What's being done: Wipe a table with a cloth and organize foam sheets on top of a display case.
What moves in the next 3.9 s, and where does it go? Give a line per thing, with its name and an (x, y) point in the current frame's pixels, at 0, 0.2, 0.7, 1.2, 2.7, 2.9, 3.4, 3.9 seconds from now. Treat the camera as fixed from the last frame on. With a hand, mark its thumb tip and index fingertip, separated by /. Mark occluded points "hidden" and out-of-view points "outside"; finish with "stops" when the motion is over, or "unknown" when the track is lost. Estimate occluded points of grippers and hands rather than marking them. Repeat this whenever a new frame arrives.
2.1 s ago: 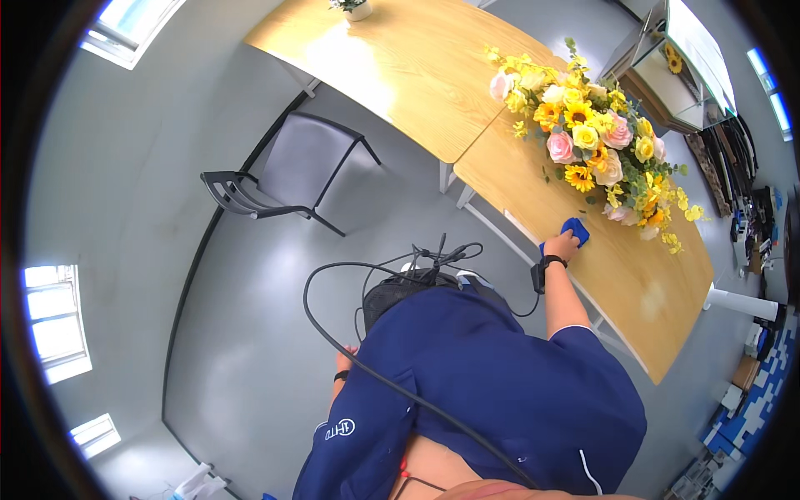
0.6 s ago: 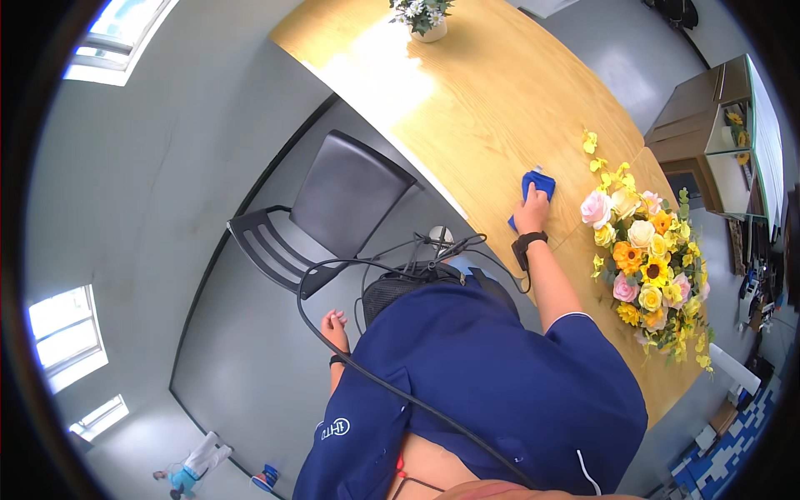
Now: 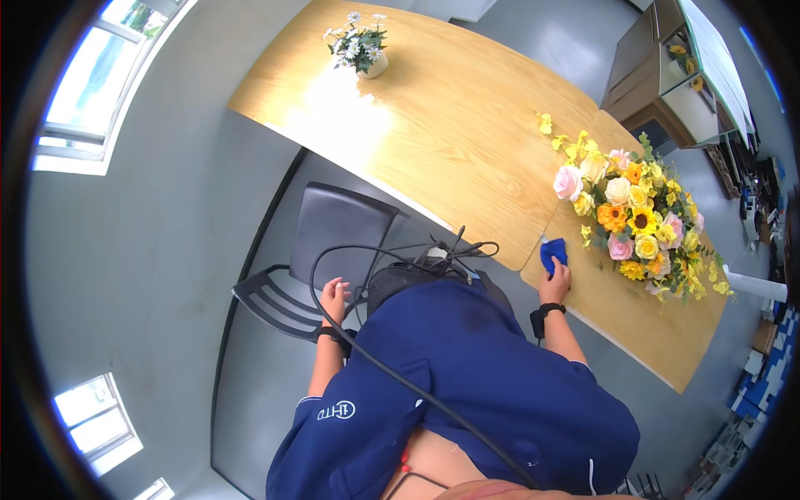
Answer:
blue cleaning cloth: (554, 254) (564, 256) (562, 237) (533, 219) (343, 112) (294, 103) (245, 97) (293, 60)
left hand: (339, 284)/(341, 279) (327, 288)/(325, 281) (322, 332)/(302, 337) (323, 319)/(307, 330) (326, 341)/(328, 350) (332, 343)/(327, 355) (343, 358)/(352, 370) (336, 348)/(340, 365)
right hand: (547, 274)/(554, 257) (550, 275)/(565, 259) (556, 247)/(562, 240) (514, 232)/(537, 211) (330, 133)/(336, 115) (286, 124)/(288, 109) (249, 108)/(244, 106) (292, 72)/(291, 65)

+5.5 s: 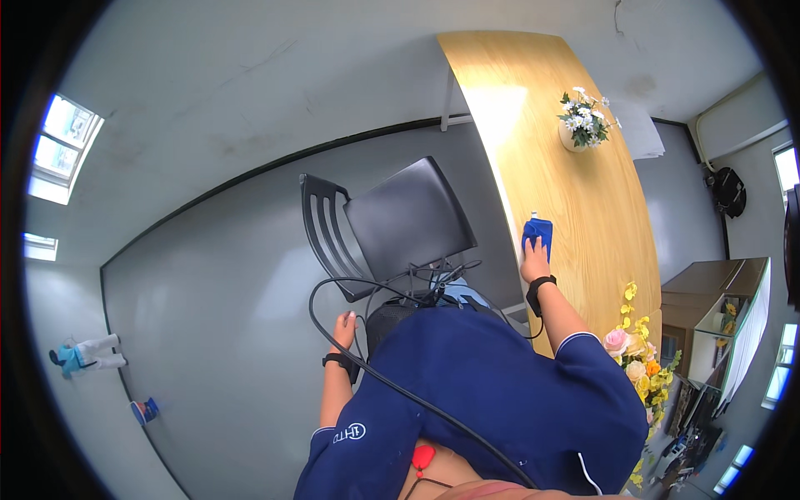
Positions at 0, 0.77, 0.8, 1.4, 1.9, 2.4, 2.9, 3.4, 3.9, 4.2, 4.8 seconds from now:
blue cleaning cloth: (538, 235) (537, 238) (538, 238) (539, 239) (540, 237) (541, 236) (540, 230) (439, 136) (259, 361) (278, 389) (312, 386)
left hand: (353, 313)/(350, 312) (352, 366)/(354, 367) (352, 366)/(355, 367) (359, 368)/(361, 368) (367, 369)/(369, 371) (372, 367)/(376, 371) (362, 361)/(365, 361) (280, 383)/(278, 376) (258, 401)/(252, 358) (267, 403)/(252, 397) (315, 380)/(294, 384)
right hand: (528, 260)/(529, 238) (523, 262)/(531, 241) (524, 262)/(531, 241) (532, 261)/(532, 241) (535, 261)/(532, 241) (537, 260)/(533, 242) (545, 244)/(540, 237) (450, 139)/(440, 122) (274, 343)/(241, 343) (298, 356)/(268, 364) (292, 373)/(272, 376)

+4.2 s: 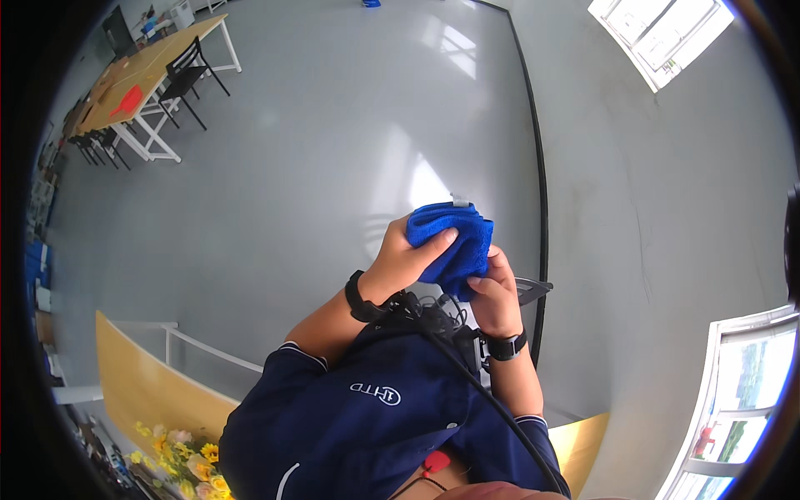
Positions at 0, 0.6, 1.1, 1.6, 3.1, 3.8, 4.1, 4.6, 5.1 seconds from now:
blue cleaning cloth: (452, 244) (444, 282) (388, 307) (275, 272) (137, 193) (86, 178) (86, 163) (71, 172) (60, 203)
left hand: (453, 233)/(459, 214) (445, 284)/(452, 264) (384, 311)/(391, 286) (276, 281)/(280, 252) (136, 205)/(125, 198) (81, 185)/(79, 179) (78, 170)/(77, 170) (67, 173)/(67, 175) (55, 208)/(54, 209)
right hand: (473, 281)/(476, 245) (470, 275)/(469, 249) (405, 299)/(406, 291) (293, 259)/(289, 252) (143, 163)/(140, 162) (98, 147)/(97, 145) (97, 137)/(96, 136) (85, 157)/(82, 156) (67, 194)/(64, 190)

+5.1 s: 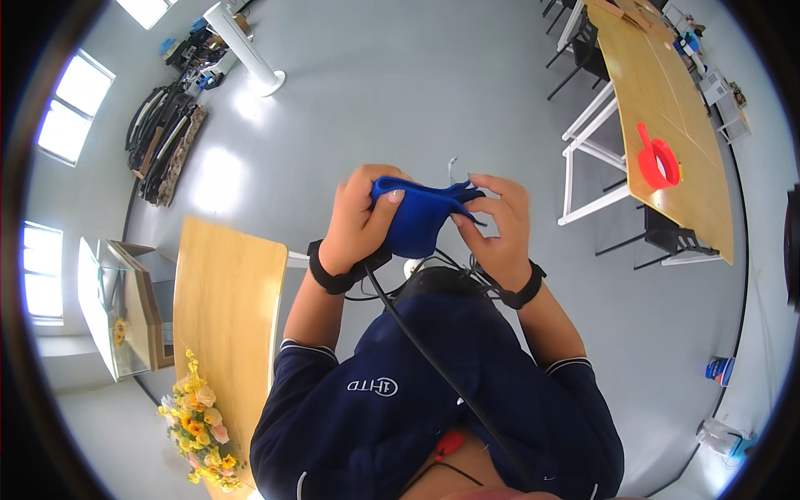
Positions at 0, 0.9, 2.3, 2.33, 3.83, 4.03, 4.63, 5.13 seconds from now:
blue cleaning cloth: (421, 212) (328, 91) (238, 75) (236, 76) (196, 74) (195, 75) (179, 91) (157, 113)
left hand: (398, 190)/(396, 177) (295, 61)/(291, 61) (221, 69)/(217, 66) (218, 70)/(216, 69) (183, 67)/(183, 68) (182, 70)/(182, 70) (164, 95)/(159, 95) (156, 119)/(148, 118)
right hand: (461, 215)/(470, 206) (350, 69)/(351, 48) (227, 58)/(225, 54) (225, 60)/(223, 56) (189, 65)/(184, 62) (189, 67)/(185, 63) (172, 81)/(167, 81) (149, 102)/(145, 101)

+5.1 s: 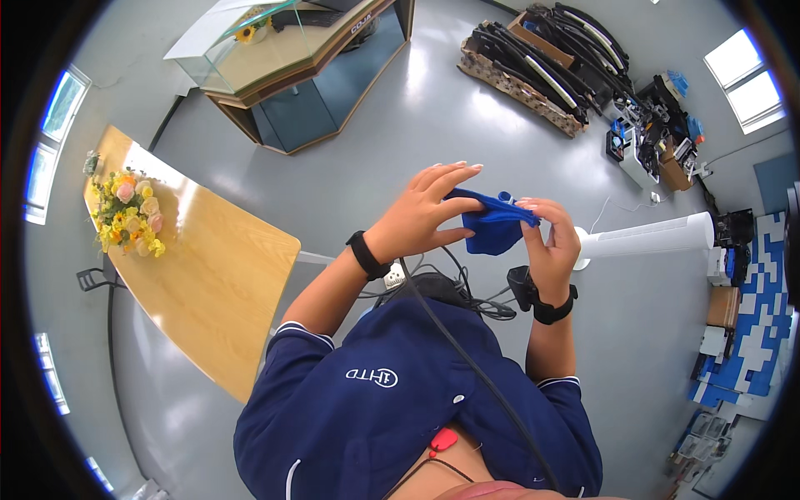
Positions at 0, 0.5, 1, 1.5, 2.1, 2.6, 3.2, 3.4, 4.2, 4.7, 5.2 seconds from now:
blue cleaning cloth: (492, 221) (458, 170) (421, 113) (395, 90) (301, 87) (209, 200) (182, 260) stops
left hand: (467, 231)/(479, 207) (414, 180)/(401, 171) (374, 100)/(364, 78) (361, 95)/(355, 86) (272, 77)/(267, 85) (179, 191)/(180, 199) (182, 202)/(184, 212) (176, 178)/(179, 185) (140, 146)/(146, 151) (144, 135)/(149, 136) (157, 71)/(159, 69)
right hand: (523, 218)/(532, 208) (499, 158)/(504, 153) (463, 91)/(466, 85) (424, 60)/(422, 55) (332, 64)/(333, 63) (265, 97)/(263, 99) (211, 63)/(208, 61) (204, 58)/(197, 51) (206, 39)/(208, 38) (211, 32)/(217, 31) (213, 38)/(218, 35)

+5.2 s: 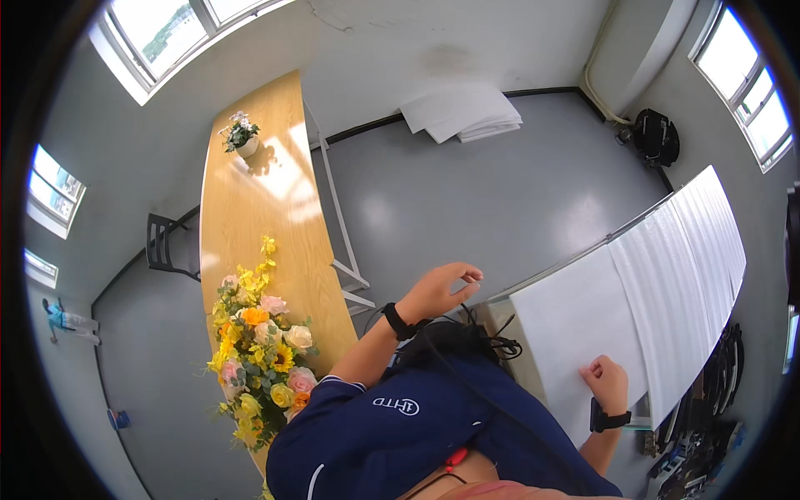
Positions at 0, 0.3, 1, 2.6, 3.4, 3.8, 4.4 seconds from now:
small white foam sheet: (578, 337) (578, 337) (593, 338) (567, 378) (694, 298) (660, 288) (655, 289)
left hand: (475, 286)/(478, 277) (506, 266)/(511, 261) (438, 142)/(439, 152) (626, 175)/(623, 181) (662, 191)/(667, 201) (656, 227)/(665, 235) (652, 227)/(659, 234)
right hand: (586, 371)/(593, 375) (567, 397)/(591, 378) (541, 312)/(565, 312) (498, 356)/(475, 373) (644, 290)/(640, 295) (622, 292)/(618, 302) (617, 281)/(622, 304)

